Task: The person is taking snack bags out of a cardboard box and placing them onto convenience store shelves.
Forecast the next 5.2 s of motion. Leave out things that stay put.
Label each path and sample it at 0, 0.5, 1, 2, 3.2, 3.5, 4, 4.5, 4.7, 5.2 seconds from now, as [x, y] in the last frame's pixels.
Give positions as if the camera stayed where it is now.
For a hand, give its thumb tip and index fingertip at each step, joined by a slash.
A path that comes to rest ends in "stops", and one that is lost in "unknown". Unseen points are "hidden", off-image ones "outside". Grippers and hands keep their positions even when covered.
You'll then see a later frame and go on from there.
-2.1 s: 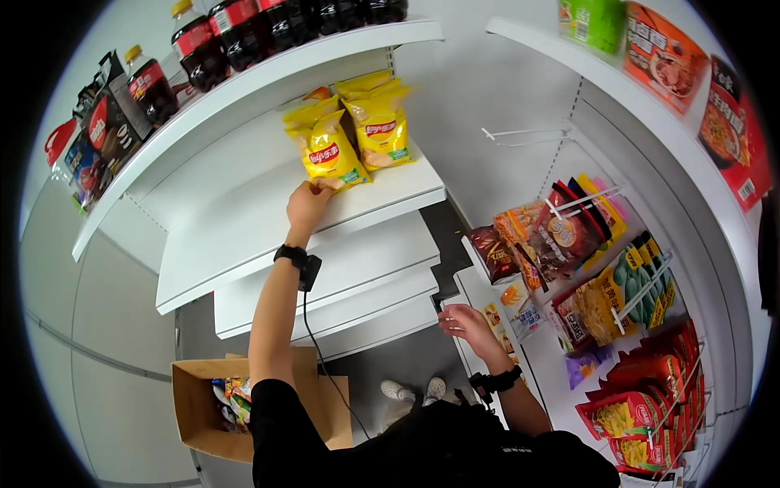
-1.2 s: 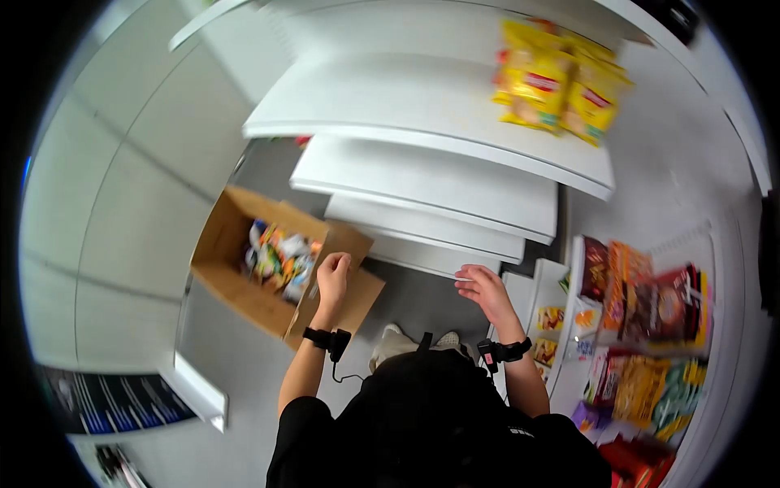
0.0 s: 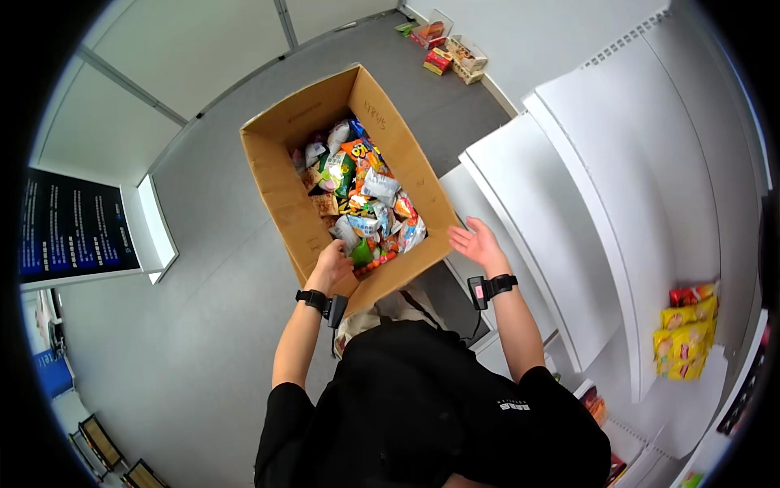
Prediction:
white and blue snack packet: [380, 185] [380, 185] [383, 193] [458, 308] [517, 460] [516, 468] [517, 464] stops
left hand: [343, 243]/[346, 246] [372, 181]/[367, 187] [381, 179]/[373, 191] [449, 296]/[456, 289] [527, 428]/[522, 418] unknown
right hand: [470, 218]/[459, 222] [441, 196]/[436, 208] [444, 194]/[445, 204] [480, 323]/[469, 311] [512, 472]/[510, 464] [510, 476]/[504, 470] [517, 469]/[505, 467] [512, 456]/[503, 450] [526, 408]/[519, 406] [491, 271]/[481, 268]

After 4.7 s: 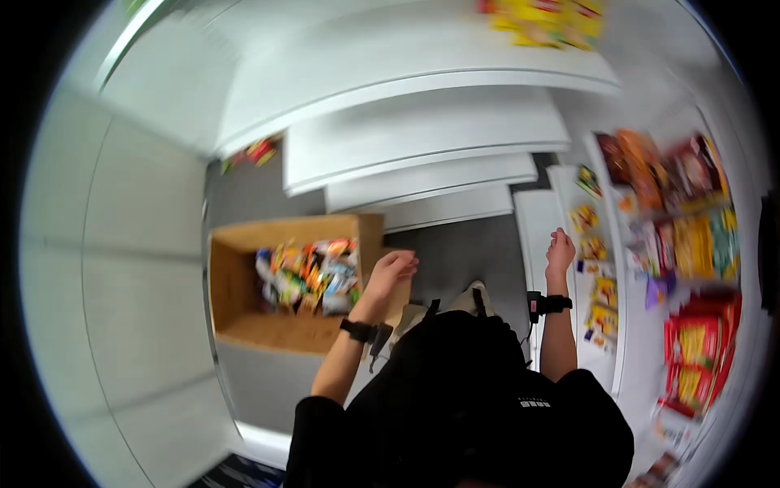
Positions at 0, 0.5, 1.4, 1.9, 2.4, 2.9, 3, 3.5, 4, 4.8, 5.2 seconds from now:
white and blue snack packet: [328, 297] [328, 297] [330, 289] [341, 284] [300, 276] [345, 267] [384, 268] [623, 309] [642, 296] stops
left hand: [408, 254]/[413, 255] [313, 298]/[321, 296] [328, 277]/[340, 283] [329, 280]/[340, 281] [302, 278]/[308, 274] [351, 296]/[334, 273] [378, 300]/[367, 273] [509, 314]/[508, 294] [493, 305]/[489, 287] [415, 306]/[411, 290] [335, 320]/[335, 310]
right hand: [557, 229]/[551, 236] [359, 214]/[360, 220] [310, 217]/[325, 220] [310, 218]/[327, 218] [305, 260]/[314, 258] [363, 284]/[367, 263] [394, 287]/[397, 264] [624, 323]/[623, 315] [641, 300]/[637, 301] [602, 310]/[586, 309] [462, 228]/[454, 237]

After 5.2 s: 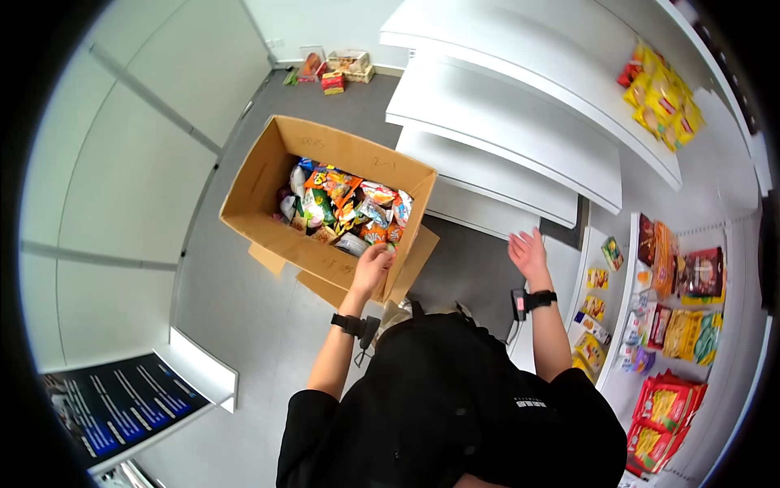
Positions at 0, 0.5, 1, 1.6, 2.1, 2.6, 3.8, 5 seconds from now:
white and blue snack packet: [352, 244] [352, 244] [352, 244] [353, 242] [361, 234] [359, 201] [601, 369] [619, 382]
left hand: [390, 252]/[387, 244] [343, 250]/[341, 255] [339, 224]/[339, 234] [337, 231]/[342, 242] [345, 228]/[350, 233] [338, 209]/[345, 208] [549, 364]/[551, 360] [518, 331]/[518, 326]
right hand: [535, 227]/[519, 232] [425, 163]/[425, 176] [374, 135]/[381, 145] [367, 137]/[374, 148] [369, 135]/[375, 147] [390, 166]/[397, 188] [602, 383]/[598, 373] [596, 405]/[586, 404]

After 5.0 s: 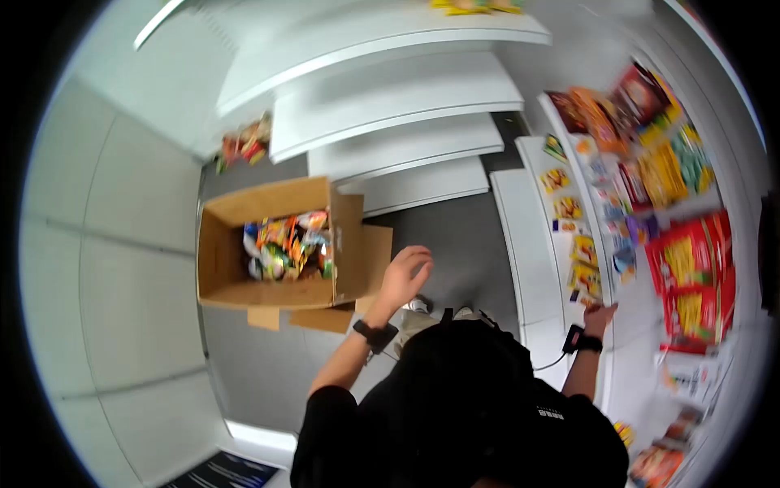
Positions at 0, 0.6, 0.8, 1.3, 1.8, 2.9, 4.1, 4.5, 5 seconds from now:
white and blue snack packet: [250, 243] [250, 243] [250, 243] [250, 243] [250, 243] [244, 242] [277, 207] [371, 219] [546, 291]
left hand: [425, 265]/[426, 261] [319, 246]/[321, 246] [305, 255]/[311, 255] [296, 247]/[302, 248] [284, 252]/[289, 253] [249, 235]/[248, 238] [244, 230]/[250, 225] [330, 241]/[349, 200] [535, 302]/[533, 288]
right hand: [616, 302]/[602, 307] [405, 158]/[403, 171] [333, 163]/[343, 176] [262, 181]/[276, 186] [258, 191]/[279, 187] [257, 192]/[278, 188] [285, 199]/[291, 193] [381, 192]/[379, 207] [566, 309]/[553, 298]

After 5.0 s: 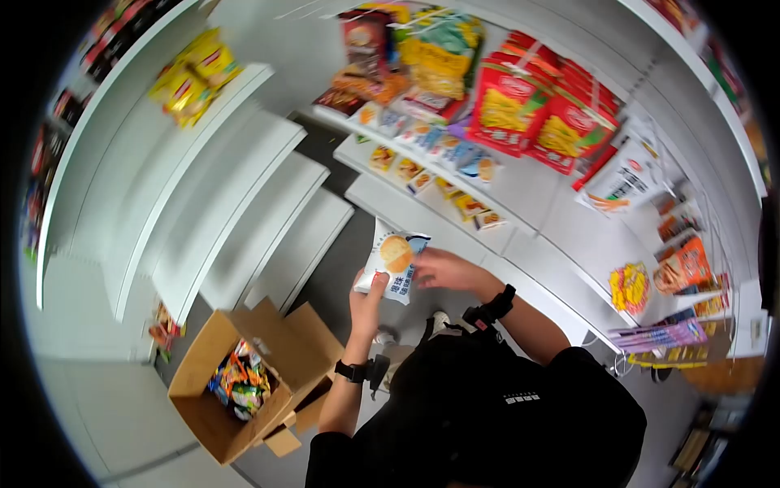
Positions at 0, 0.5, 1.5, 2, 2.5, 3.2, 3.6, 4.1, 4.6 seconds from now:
white and blue snack packet: [392, 260] [503, 216] [511, 187] stops
left hand: [384, 278]/[380, 267] [433, 265]/[428, 256] [395, 271]/[390, 264] [366, 292]/[362, 286] [265, 350]/[267, 344] [223, 400]/[230, 396] [228, 413]/[236, 408] [231, 412]/[237, 410] [236, 415]/[240, 411]
right hand: [415, 258]/[408, 258] [506, 223]/[501, 223] [514, 185]/[513, 201] [525, 192]/[522, 203] [326, 219]/[330, 227] [188, 330]/[195, 329] [178, 366]/[187, 362] [180, 372]/[188, 358] [179, 373]/[188, 359]

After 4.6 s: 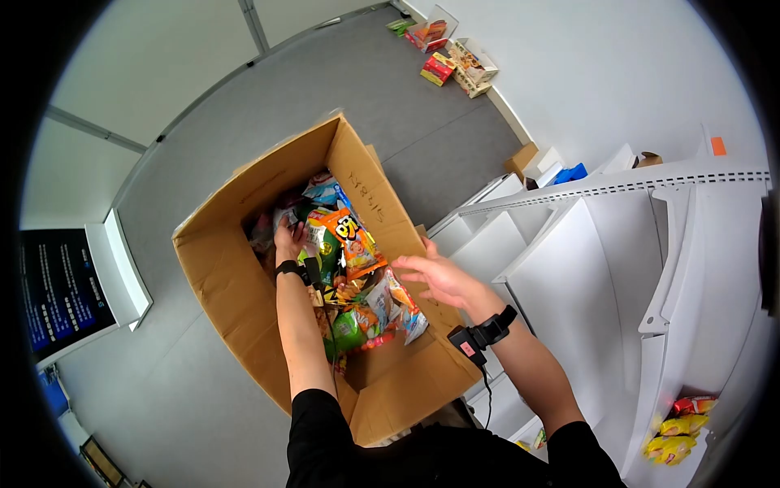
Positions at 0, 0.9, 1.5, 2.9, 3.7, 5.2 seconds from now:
white and blue snack packet: [288, 221] [357, 350] outside outside outside hidden
left hand: [283, 217]/[289, 218] [333, 367]/[342, 359] outside outside outside [413, 429]/[413, 420]
right hand: [401, 260]/[419, 242] [399, 265]/[428, 236] outside/[411, 479] outside outside [568, 426]/[556, 418]

